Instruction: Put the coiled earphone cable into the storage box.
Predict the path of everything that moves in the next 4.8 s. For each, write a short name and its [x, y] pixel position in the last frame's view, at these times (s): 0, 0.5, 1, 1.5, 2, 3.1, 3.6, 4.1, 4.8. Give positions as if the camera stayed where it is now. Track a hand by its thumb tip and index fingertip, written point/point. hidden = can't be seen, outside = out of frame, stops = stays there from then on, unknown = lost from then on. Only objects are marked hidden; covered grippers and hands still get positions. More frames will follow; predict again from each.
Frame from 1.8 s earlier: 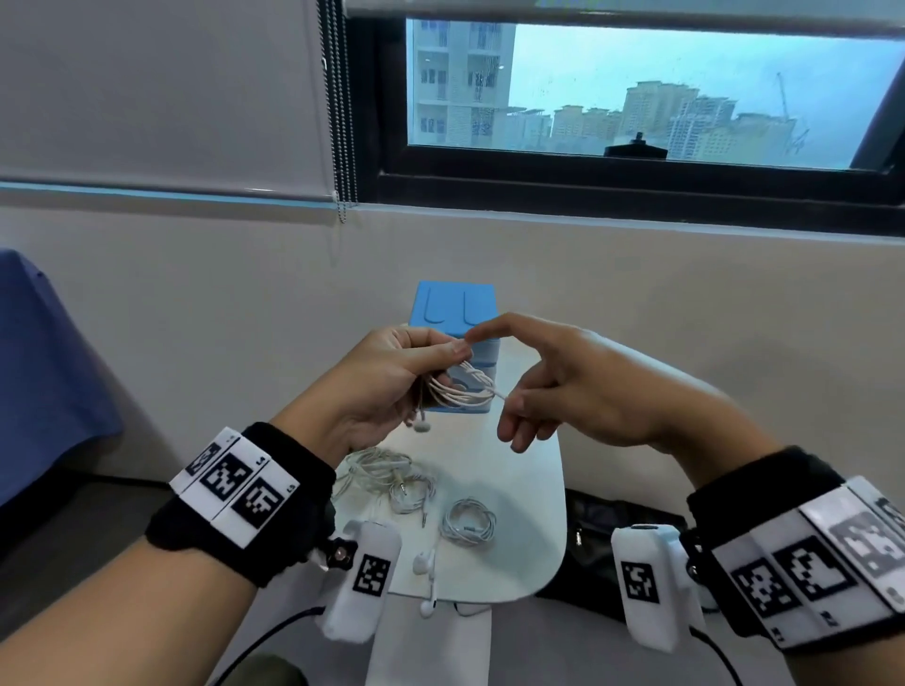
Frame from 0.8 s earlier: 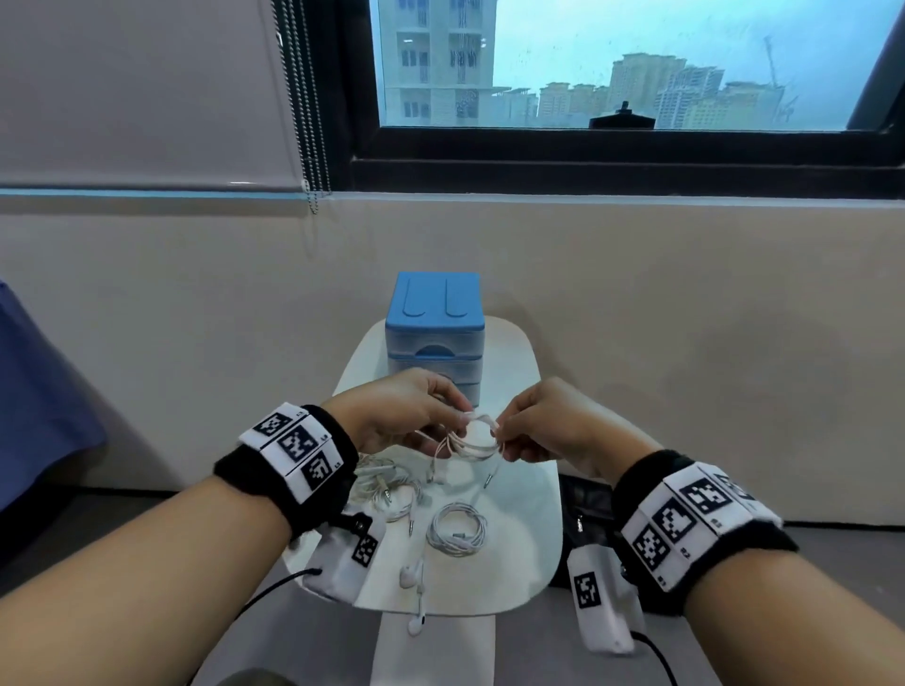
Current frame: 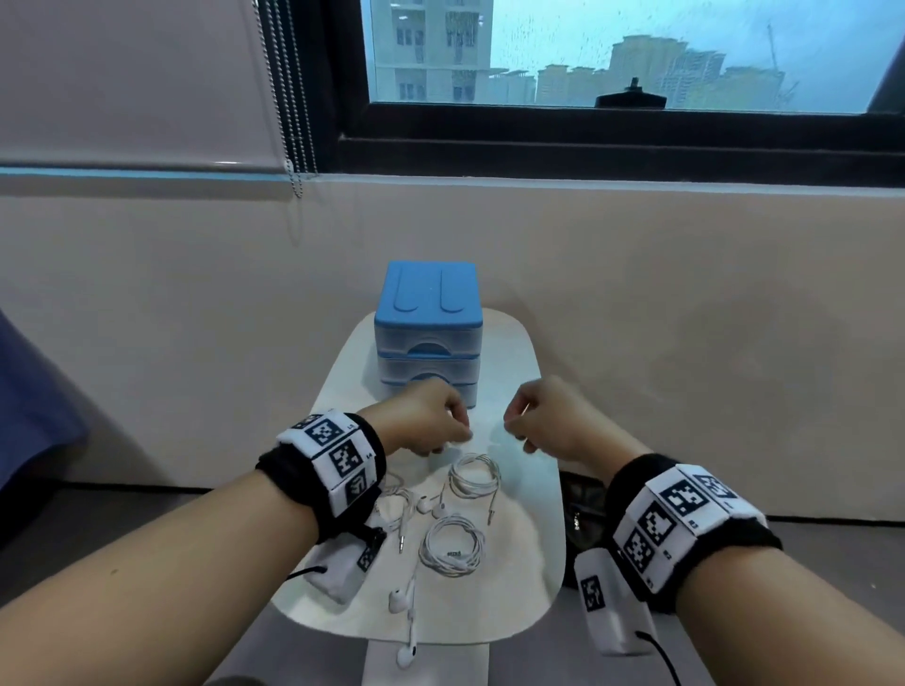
white coiled earphones: [472, 477] [472, 477] [472, 477] [472, 477] [472, 477] [474, 287] [421, 365] [422, 363] [418, 356]
clear plastic drawer: [428, 341] [428, 341] [409, 347] [403, 396] stops
left hand: [468, 431]/[462, 431] [427, 334]/[435, 350] [423, 325]/[438, 343] [394, 321]/[380, 314] [378, 349]/[392, 307] [376, 360]/[391, 308] stops
right hand: [513, 426]/[512, 428] [449, 325]/[443, 315] [448, 321]/[446, 323] [452, 318]/[446, 322] [465, 313]/[457, 302] [512, 265]/[505, 272] [460, 347]/[465, 342] [459, 360]/[452, 367] [450, 355]/[472, 371]

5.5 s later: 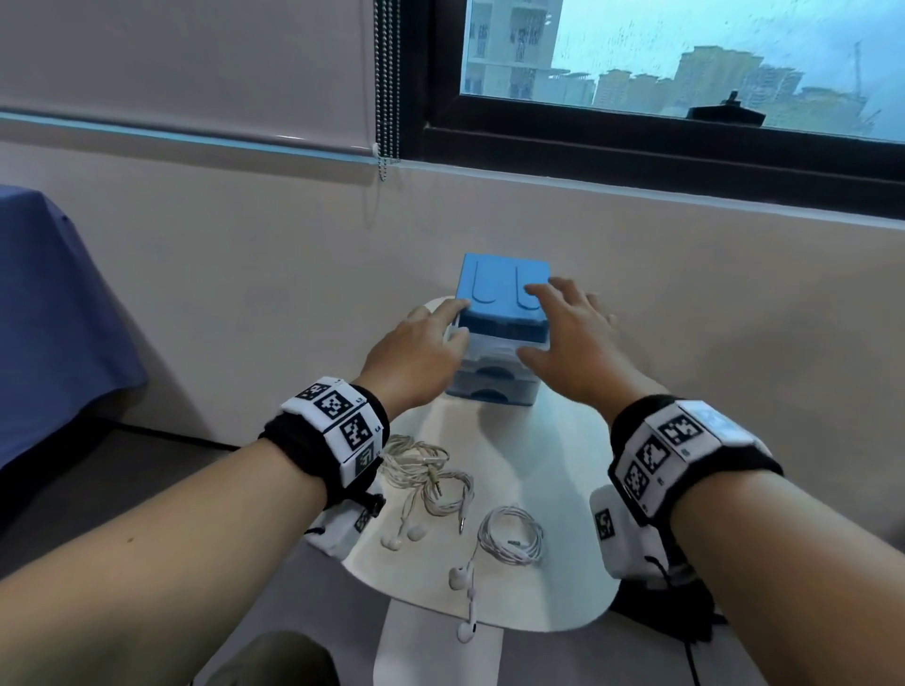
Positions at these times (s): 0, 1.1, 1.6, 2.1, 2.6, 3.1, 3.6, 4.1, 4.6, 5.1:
white coiled earphones: [511, 536] [511, 536] [511, 536] [511, 536] [513, 543] [513, 501] [515, 585] [482, 637] [497, 306] [490, 369]
clear plastic drawer: [493, 373] [498, 380] [497, 393] [494, 405] stops
left hand: [458, 325]/[468, 299] [467, 359]/[453, 367] [453, 383]/[456, 311] [459, 383]/[475, 298] [459, 383]/[470, 297] [455, 388]/[468, 297] [455, 390]/[470, 298] [450, 392]/[469, 300] [457, 390]/[462, 319] [455, 392]/[472, 299]
right hand: [522, 350]/[529, 293] [530, 334]/[533, 332] [531, 339]/[532, 335] [556, 477]/[559, 483] [525, 506]/[525, 508] [531, 473]/[530, 477] [515, 549]/[504, 546] [487, 601]/[458, 600] [519, 311]/[522, 311] [532, 365]/[540, 359]

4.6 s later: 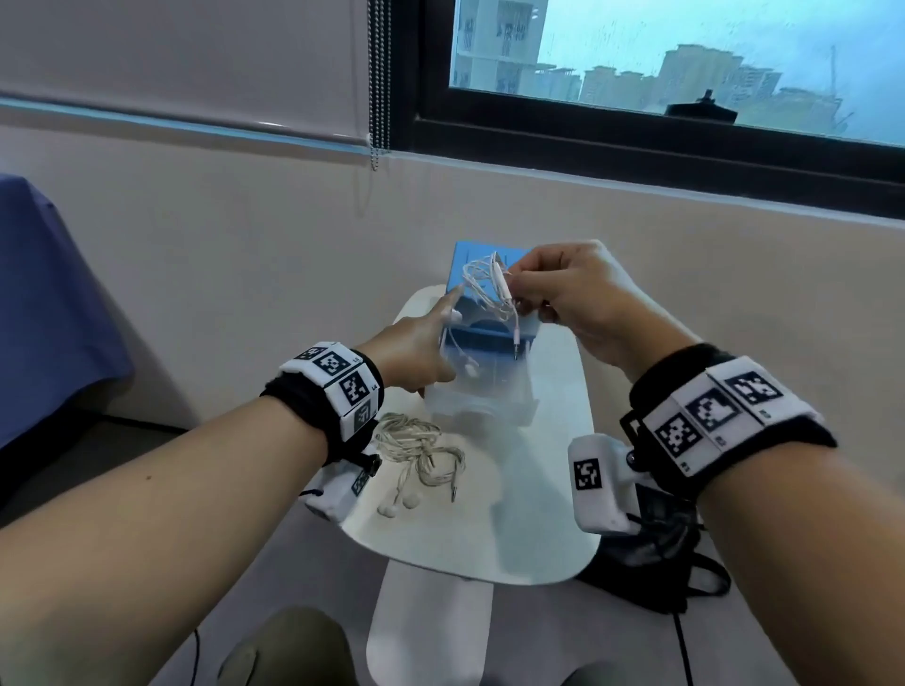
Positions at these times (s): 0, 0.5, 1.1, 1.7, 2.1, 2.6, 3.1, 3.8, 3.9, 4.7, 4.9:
white coiled earphones: [488, 287] [481, 350] [482, 366] [494, 344] hidden hidden hidden hidden hidden hidden hidden
off-white bundled earphones: [406, 437] [406, 437] [406, 437] [406, 437] [406, 437] [406, 437] [406, 437] [406, 437] [406, 437] [388, 432] [396, 379]
clear plastic drawer: [482, 383] [482, 383] [482, 383] [486, 358] [485, 345] stops
clear plastic drawer: hidden hidden hidden [484, 373] [484, 373] [490, 370] [487, 390] [477, 408] stops
left hand: [450, 369]/[454, 303] [448, 371]/[464, 283] [462, 342]/[462, 283] [454, 337]/[461, 287] [454, 336]/[463, 291] [472, 352]/[457, 348] [480, 372]/[462, 372] [454, 410]/[454, 415] [455, 413]/[454, 418] [376, 412]/[370, 404] [392, 357]/[382, 352]
right hand: [508, 292]/[512, 293] [520, 346]/[528, 340] [492, 441]/[482, 366] [499, 360]/[513, 300] [506, 338]/[514, 289] [512, 343]/[514, 295] [509, 342]/[512, 297] [519, 335]/[513, 297] stops

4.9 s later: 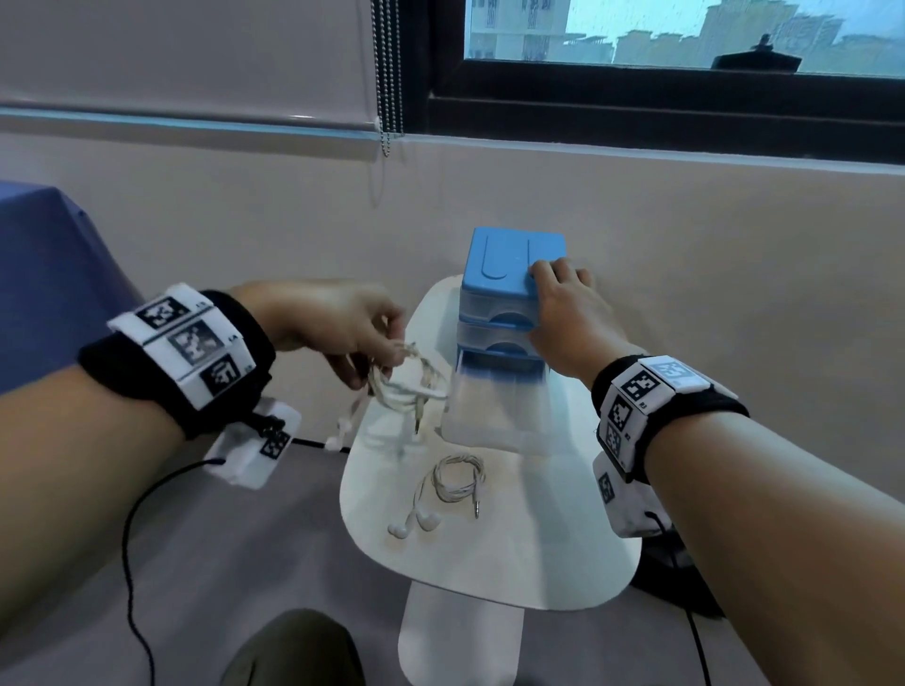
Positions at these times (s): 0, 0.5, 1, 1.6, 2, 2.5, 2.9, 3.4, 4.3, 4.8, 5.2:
off-white bundled earphones: [404, 383] [516, 372] [508, 384] [503, 380] [499, 378] [481, 369] [479, 374] [475, 375] [488, 376] [478, 373] [477, 371]
left hand: [401, 358]/[391, 353] [500, 366]/[507, 363] [497, 381]/[507, 377] [482, 364]/[487, 360] [478, 371]/[487, 274] [449, 372]/[481, 275] [447, 371]/[479, 274] [451, 374]/[482, 274] [454, 370]/[478, 275] [448, 372]/[481, 274] [446, 373]/[481, 275]
right hand: [551, 328]/[537, 286] [554, 327]/[540, 276] [542, 330]/[536, 277] [541, 327]/[535, 275] [538, 329]/[525, 301] [508, 362]/[511, 367] [494, 367]/[503, 366] [491, 401]/[490, 405] [494, 382]/[483, 380] [498, 358]/[503, 363] [501, 376]/[506, 385]

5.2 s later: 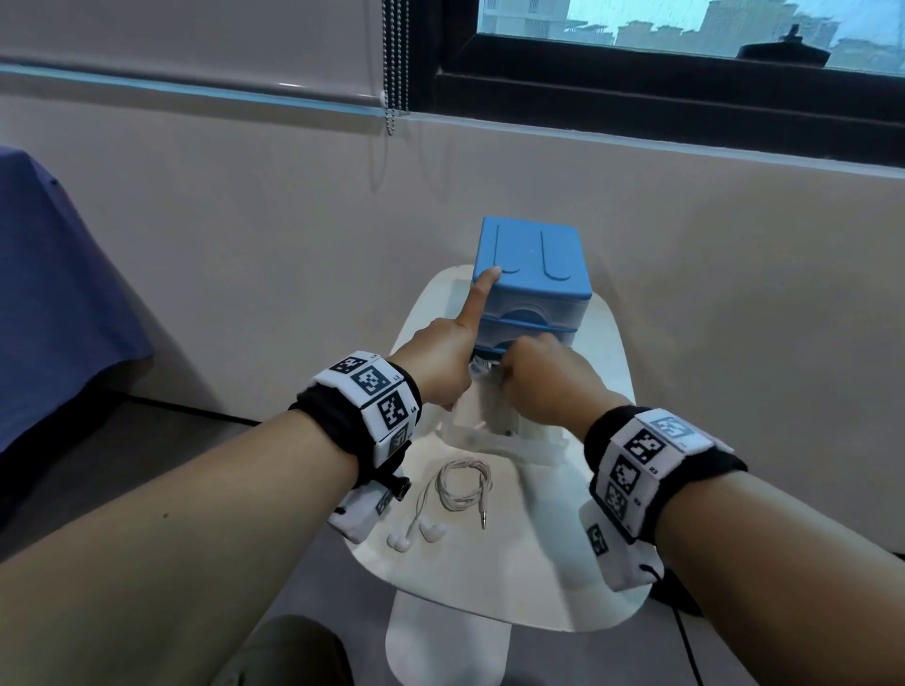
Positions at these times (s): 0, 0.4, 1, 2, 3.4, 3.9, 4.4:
small coil of white earphones: [462, 484] [462, 484] [462, 484] [531, 369] [520, 370] hidden hidden
clear plastic drawer: [502, 417] [502, 417] [502, 417] [502, 417] [506, 381] [513, 367] [513, 367]
left hand: [452, 371]/[495, 267] [450, 372]/[494, 268] [453, 369]/[493, 267] [459, 373]/[499, 267] [512, 273]/[516, 270] [500, 280]/[505, 289] [513, 282]/[507, 301]
right hand: [509, 376]/[514, 386] [532, 404]/[487, 415] [515, 389]/[514, 405] [552, 344]/[562, 351] [527, 403]/[568, 331] [556, 330]/[577, 244] [572, 319]/[562, 287]

